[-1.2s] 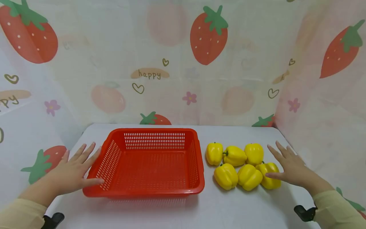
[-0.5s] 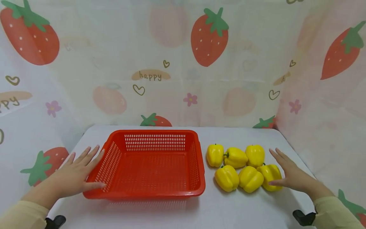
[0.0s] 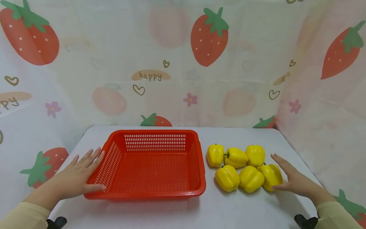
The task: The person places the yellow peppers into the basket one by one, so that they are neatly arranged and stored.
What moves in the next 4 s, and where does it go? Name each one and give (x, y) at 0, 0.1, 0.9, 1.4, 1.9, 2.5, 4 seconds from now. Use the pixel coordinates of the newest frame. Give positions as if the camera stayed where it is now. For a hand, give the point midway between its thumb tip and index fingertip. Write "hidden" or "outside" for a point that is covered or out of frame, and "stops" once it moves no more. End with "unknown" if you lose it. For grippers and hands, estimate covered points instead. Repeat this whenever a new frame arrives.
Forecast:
yellow bell pepper: (272, 177) (272, 177) (272, 177) (271, 177) (270, 177) (271, 176) (240, 143)
right hand: (262, 166) (263, 167) (262, 169) (262, 171) (262, 170) (263, 171) (237, 140)

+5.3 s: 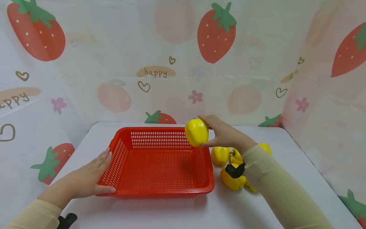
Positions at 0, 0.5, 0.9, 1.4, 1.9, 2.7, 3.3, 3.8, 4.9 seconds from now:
yellow bell pepper: (197, 132) (180, 133) (171, 135) (164, 136) (156, 139) (144, 145) (136, 148) (139, 152) (139, 152)
right hand: (195, 129) (180, 131) (171, 132) (164, 133) (157, 135) (146, 142) (137, 145) (140, 149) (141, 149)

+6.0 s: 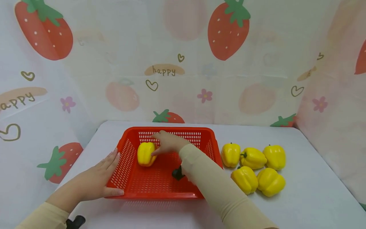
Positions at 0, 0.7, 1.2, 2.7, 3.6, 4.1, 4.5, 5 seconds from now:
right hand: (151, 143) (157, 139) (166, 135) (213, 137) (249, 149) (256, 157) (261, 165) (265, 171)

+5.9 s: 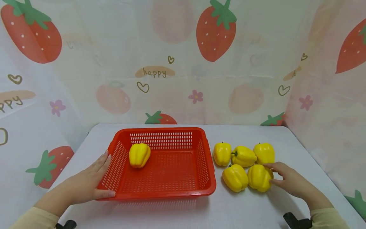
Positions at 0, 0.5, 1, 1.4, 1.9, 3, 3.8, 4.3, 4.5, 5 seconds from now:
yellow bell pepper: (260, 177) (261, 178) (261, 177) (260, 177) (260, 177) (260, 178) (263, 171) (263, 166) (261, 163) (255, 153)
right hand: (257, 170) (257, 170) (255, 172) (254, 172) (254, 171) (255, 173) (258, 167) (258, 162) (257, 159) (251, 151)

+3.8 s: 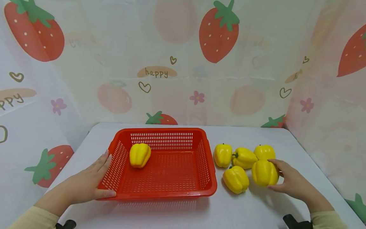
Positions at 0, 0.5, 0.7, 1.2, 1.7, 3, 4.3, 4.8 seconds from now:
yellow bell pepper: (265, 173) (265, 168) (264, 164) (259, 155) (244, 147) (208, 137) (175, 139) (167, 141)
right hand: (258, 168) (259, 164) (258, 161) (252, 152) (239, 145) (205, 135) (175, 137) (167, 139)

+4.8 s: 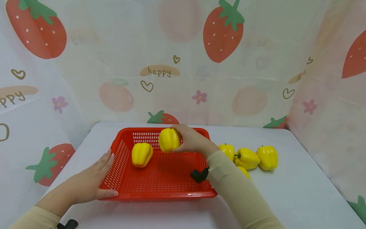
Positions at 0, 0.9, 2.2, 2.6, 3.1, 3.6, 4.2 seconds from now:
yellow bell pepper: (169, 141) (163, 147) (161, 153) stops
right hand: (170, 138) (163, 144) (161, 150) (159, 151) (161, 149) stops

